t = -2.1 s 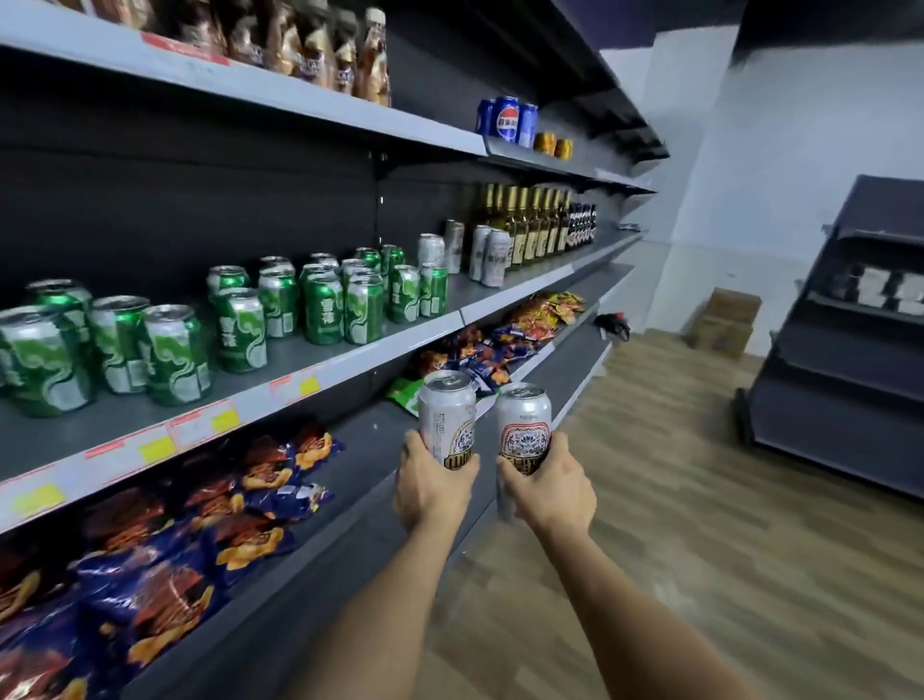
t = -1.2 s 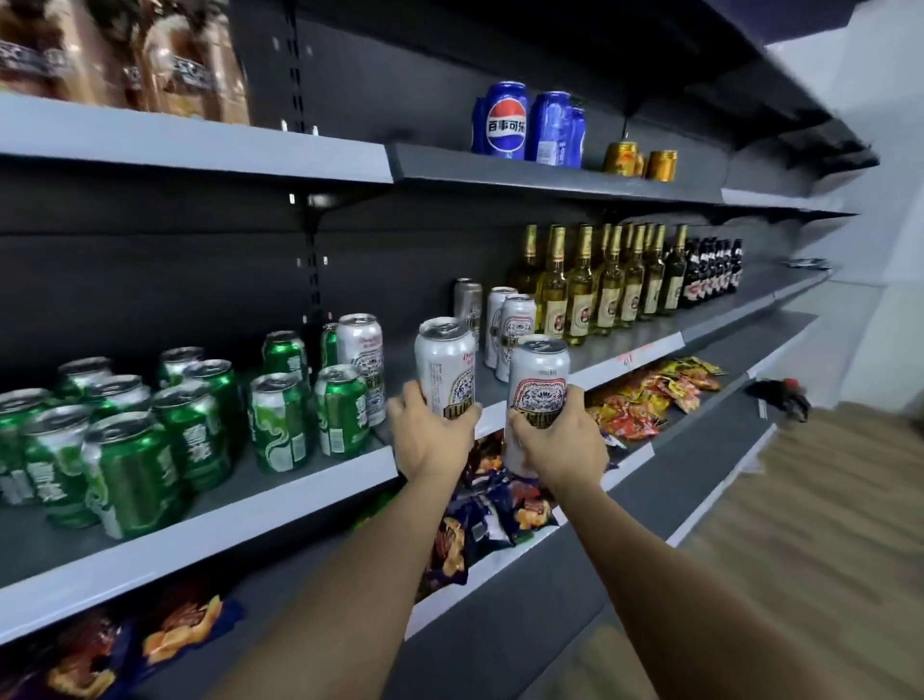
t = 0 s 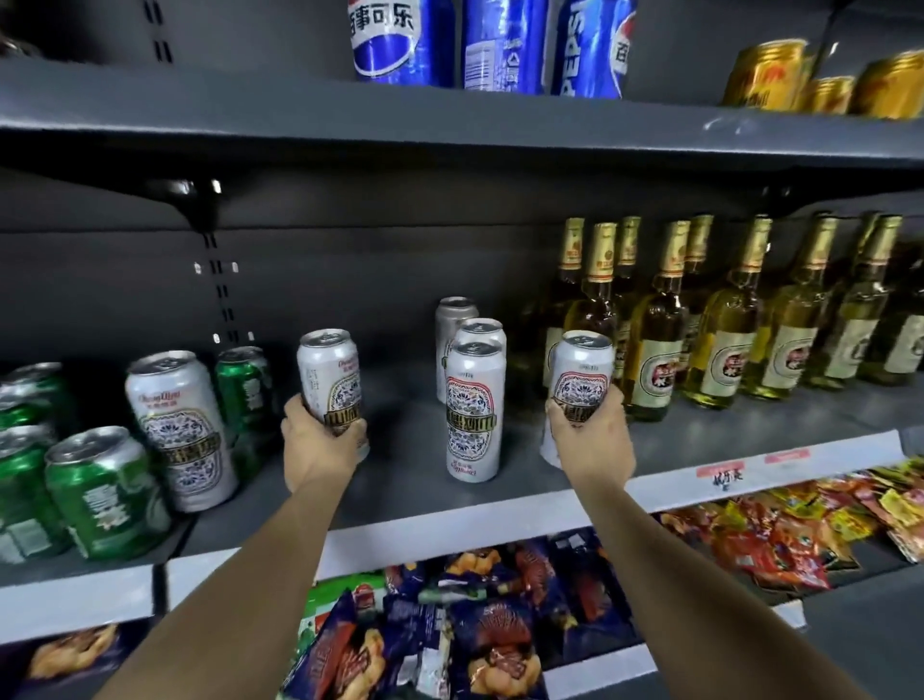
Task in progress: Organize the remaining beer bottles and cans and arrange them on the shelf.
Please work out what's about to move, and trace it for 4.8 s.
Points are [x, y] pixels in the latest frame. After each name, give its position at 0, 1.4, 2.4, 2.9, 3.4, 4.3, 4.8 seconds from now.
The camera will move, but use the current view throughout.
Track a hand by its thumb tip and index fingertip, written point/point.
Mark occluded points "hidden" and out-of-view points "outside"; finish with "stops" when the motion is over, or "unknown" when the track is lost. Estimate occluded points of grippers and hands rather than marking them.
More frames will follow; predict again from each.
tall silver beer can: [332, 394] [333, 401] [336, 393] [319, 379] [321, 378] [351, 377] [392, 391]
tall silver beer can: [474, 411] [432, 391] [388, 396] [374, 374] [376, 354] [382, 320] [382, 320]
left hand: [362, 422]/[308, 403] [473, 387]/[429, 382] [369, 429]/[325, 411] [343, 414]/[314, 391] [342, 415]/[311, 388] [378, 414]/[349, 395] [410, 429]/[385, 399]
right hand: [553, 402]/[602, 390] [432, 466]/[480, 403] [356, 409]/[418, 383] [362, 425]/[409, 383] [368, 397]/[412, 370] [393, 430]/[395, 396] [452, 391]/[486, 374]

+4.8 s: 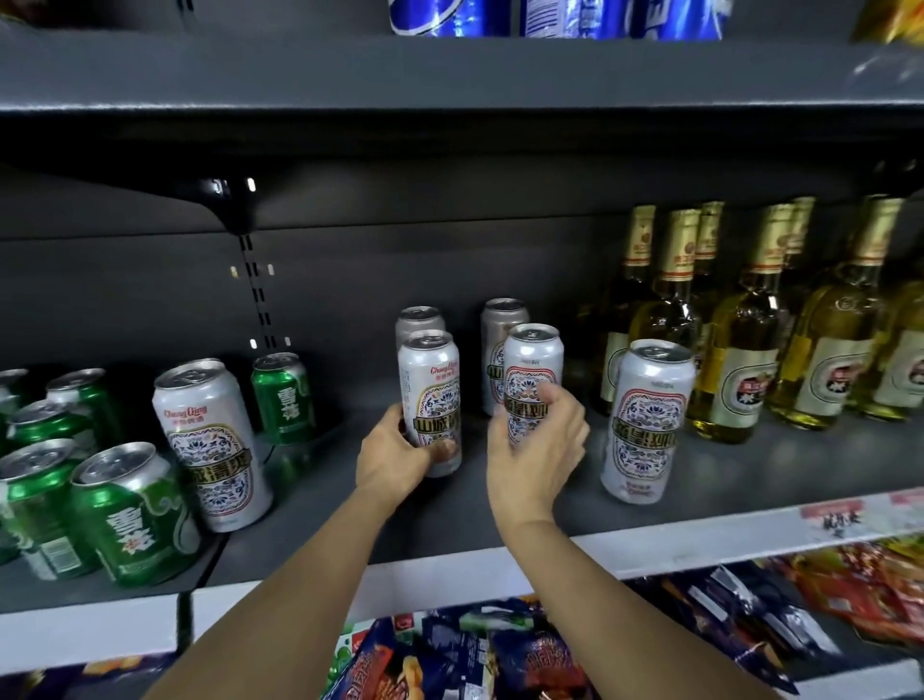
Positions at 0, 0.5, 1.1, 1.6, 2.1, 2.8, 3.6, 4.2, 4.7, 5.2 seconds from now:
tall silver beer can: [647, 421] [647, 421] [647, 421] [647, 421] [647, 421] [647, 421] [520, 415] [345, 433] [334, 432] [351, 420]
left hand: [452, 447]/[425, 412] [450, 447]/[425, 412] [579, 389]/[512, 383] [520, 415]/[501, 393] [531, 425]/[508, 393] [561, 456]/[567, 435] [523, 479]/[507, 457] [360, 525]/[333, 471] [336, 515]/[320, 460] [309, 519]/[326, 463]
right hand: [500, 409]/[539, 390] [513, 422]/[564, 385] [521, 438]/[576, 393] [523, 450]/[565, 404] [526, 439]/[552, 407] [633, 455]/[634, 429] [475, 441]/[548, 417] [304, 480]/[373, 437] [288, 501]/[345, 442] [320, 472]/[367, 441]

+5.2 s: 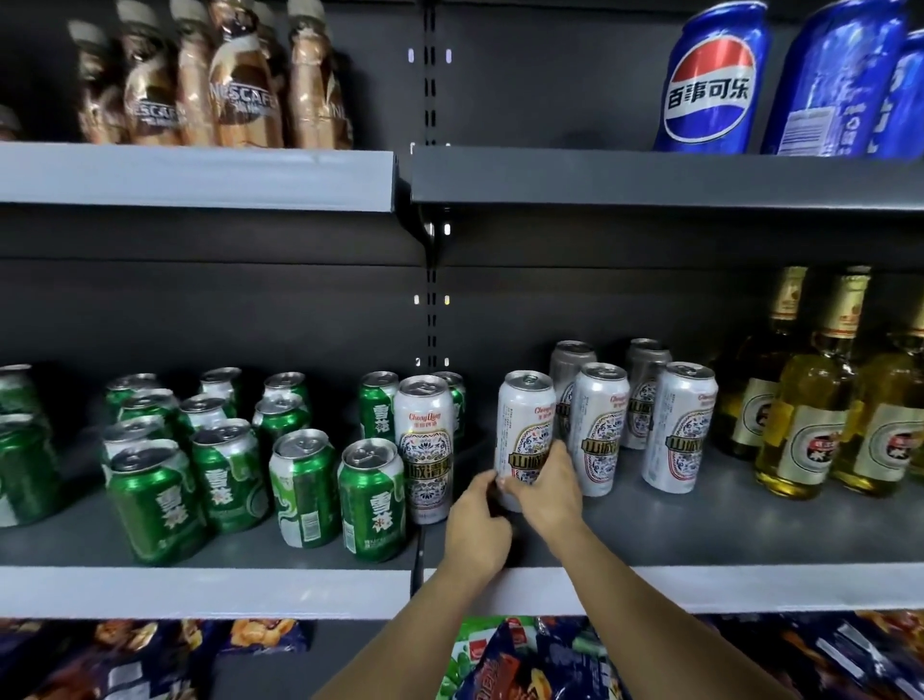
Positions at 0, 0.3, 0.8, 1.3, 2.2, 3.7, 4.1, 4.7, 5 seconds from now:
short green beer can: [305, 488] [305, 488] [305, 488] [309, 474] outside outside outside outside outside
short green beer can: [372, 498] [372, 498] [372, 498] [374, 489] outside outside outside outside outside
left hand: [494, 521]/[499, 473] [482, 499]/[480, 474] [393, 481]/[328, 453] [337, 493]/[289, 471] outside outside outside outside outside
right hand: [497, 481]/[535, 457] [520, 484]/[555, 445] [431, 492]/[448, 463] [337, 520]/[405, 487] outside/[0, 508] outside outside outside outside

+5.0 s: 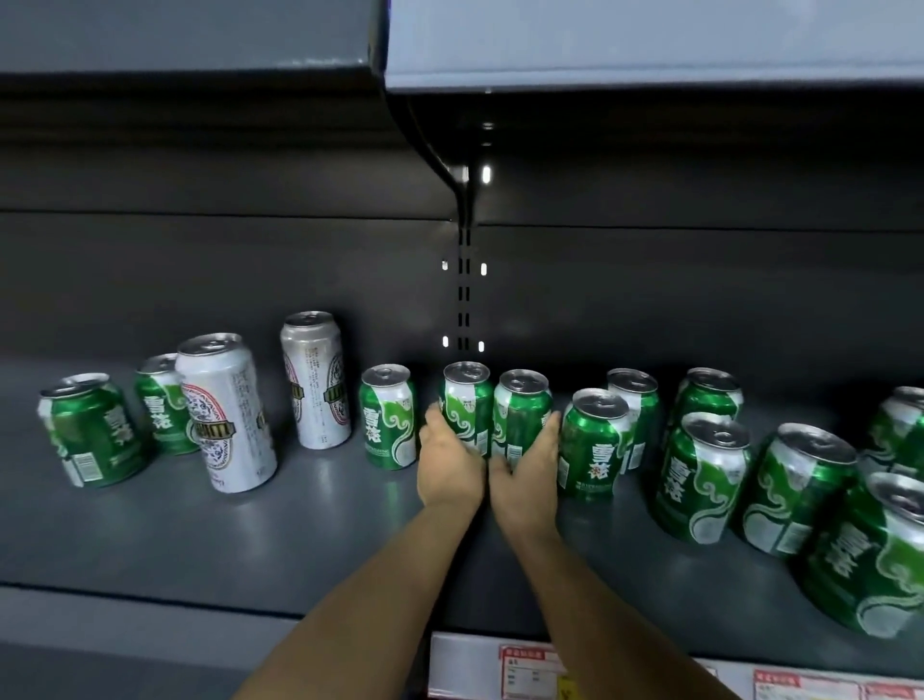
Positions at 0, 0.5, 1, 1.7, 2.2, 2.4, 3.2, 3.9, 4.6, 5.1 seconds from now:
tall silver beer can: [227, 413] [227, 413] [239, 396] [224, 419] [619, 673] outside outside outside outside outside
tall silver beer can: [316, 380] [316, 380] [311, 365] [310, 432] outside hidden hidden outside outside outside
left hand: [469, 443]/[441, 403] [335, 424]/[296, 398] [274, 420]/[214, 395] [261, 454]/[210, 423] outside/[564, 680] outside outside outside outside outside
right hand: [499, 454]/[560, 412] [370, 447]/[380, 398] [286, 399]/[348, 370] [266, 454]/[330, 437] outside unknown

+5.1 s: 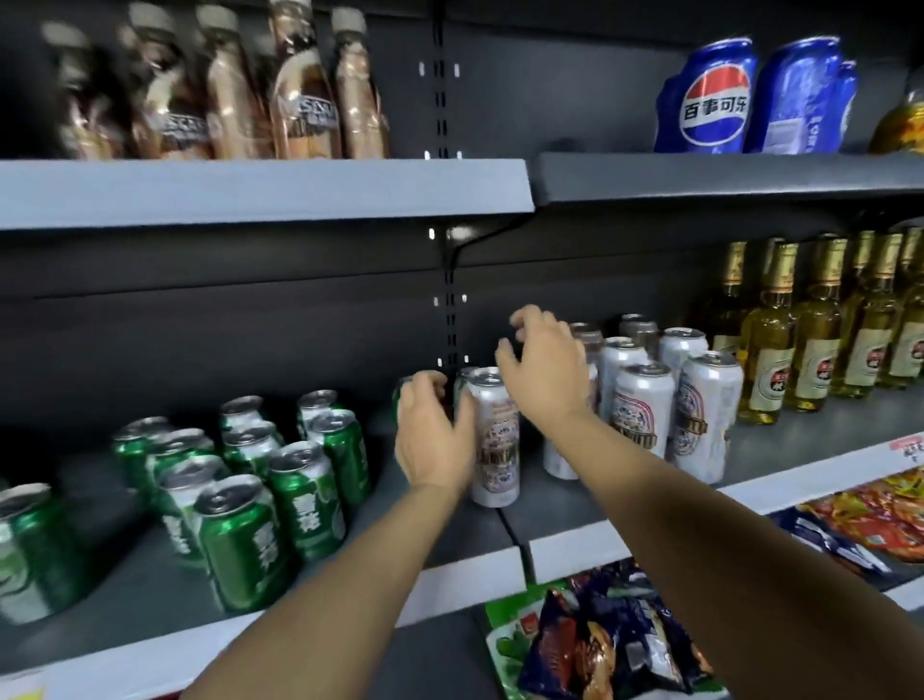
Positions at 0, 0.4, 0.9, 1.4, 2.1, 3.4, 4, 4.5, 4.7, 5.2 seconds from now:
tall silver beer can: [494, 440] [494, 440] [494, 440] [494, 440] [494, 440] [494, 440] [494, 440] [494, 440] [488, 430] [465, 424]
short green beer can: [403, 398] [403, 398] [422, 430] [421, 431] [362, 376] outside hidden hidden hidden hidden
short green beer can: [463, 388] [463, 388] [464, 405] [465, 407] [403, 328] [77, 578] [82, 570] [82, 570] [82, 570] hidden
left hand: [460, 389]/[443, 382] [433, 384]/[403, 360] [456, 395]/[417, 389] [439, 403]/[408, 384] [384, 338]/[348, 321] [0, 561]/outside [8, 444]/outside [481, 487]/[455, 438] [495, 487]/[467, 430] [493, 474]/[461, 440]
right hand: [503, 336]/[512, 321] [482, 341]/[493, 343] [450, 379]/[469, 367] [460, 386]/[474, 374] [369, 307]/[394, 273] outside/[78, 503] [343, 363]/[379, 339] [488, 471]/[517, 432] [494, 470]/[514, 440] [534, 432]/[544, 407]

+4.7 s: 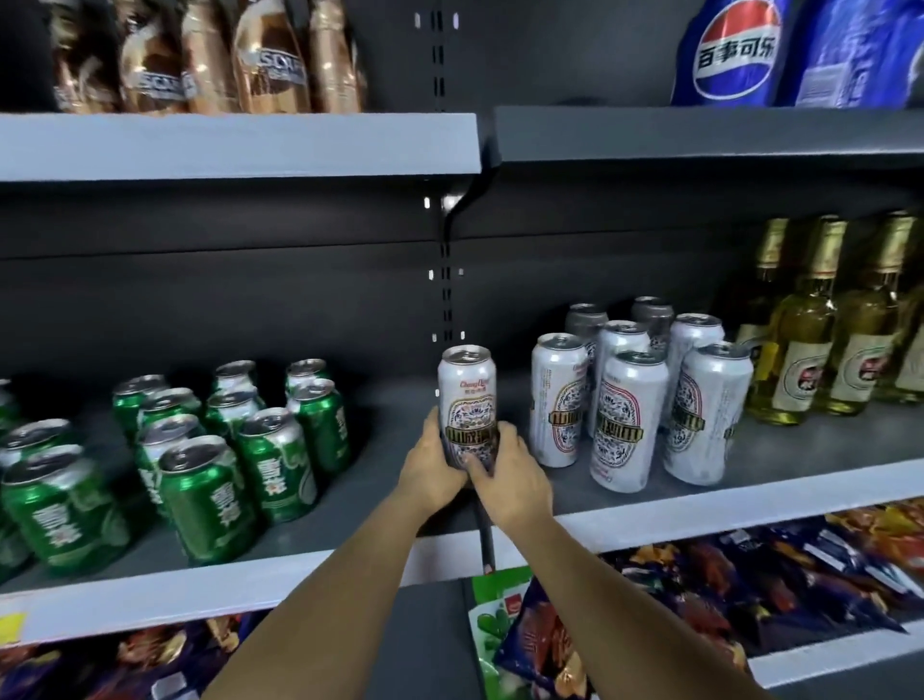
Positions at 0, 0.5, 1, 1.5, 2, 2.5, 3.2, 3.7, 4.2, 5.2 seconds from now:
tall silver beer can: [557, 400] [557, 400] [557, 400] [560, 384] [535, 341] [533, 340] [543, 330] [628, 335] stops
tall silver beer can: [468, 410] [449, 402] [444, 396] stops
tall silver beer can: [628, 421] [628, 421] [628, 421] [628, 421] [628, 421] [628, 421] [628, 421] [639, 419] [575, 389] [542, 390]
left hand: [470, 468]/[449, 408] [472, 455]/[445, 418] [479, 420]/[460, 408] [577, 413]/[548, 383] [553, 363]/[518, 349] [535, 376]/[518, 351] [522, 366]/[499, 350] [664, 409]/[620, 356] [606, 383]/[555, 348] [575, 385]/[524, 364]
right hand: [468, 451]/[496, 422] [509, 415]/[525, 390] [514, 423]/[515, 439] [533, 453]/[539, 432] [523, 411]/[567, 374] [522, 397]/[556, 373] [511, 401]/[530, 381] [535, 445]/[562, 412] [595, 447]/[603, 435] [526, 424]/[556, 395]

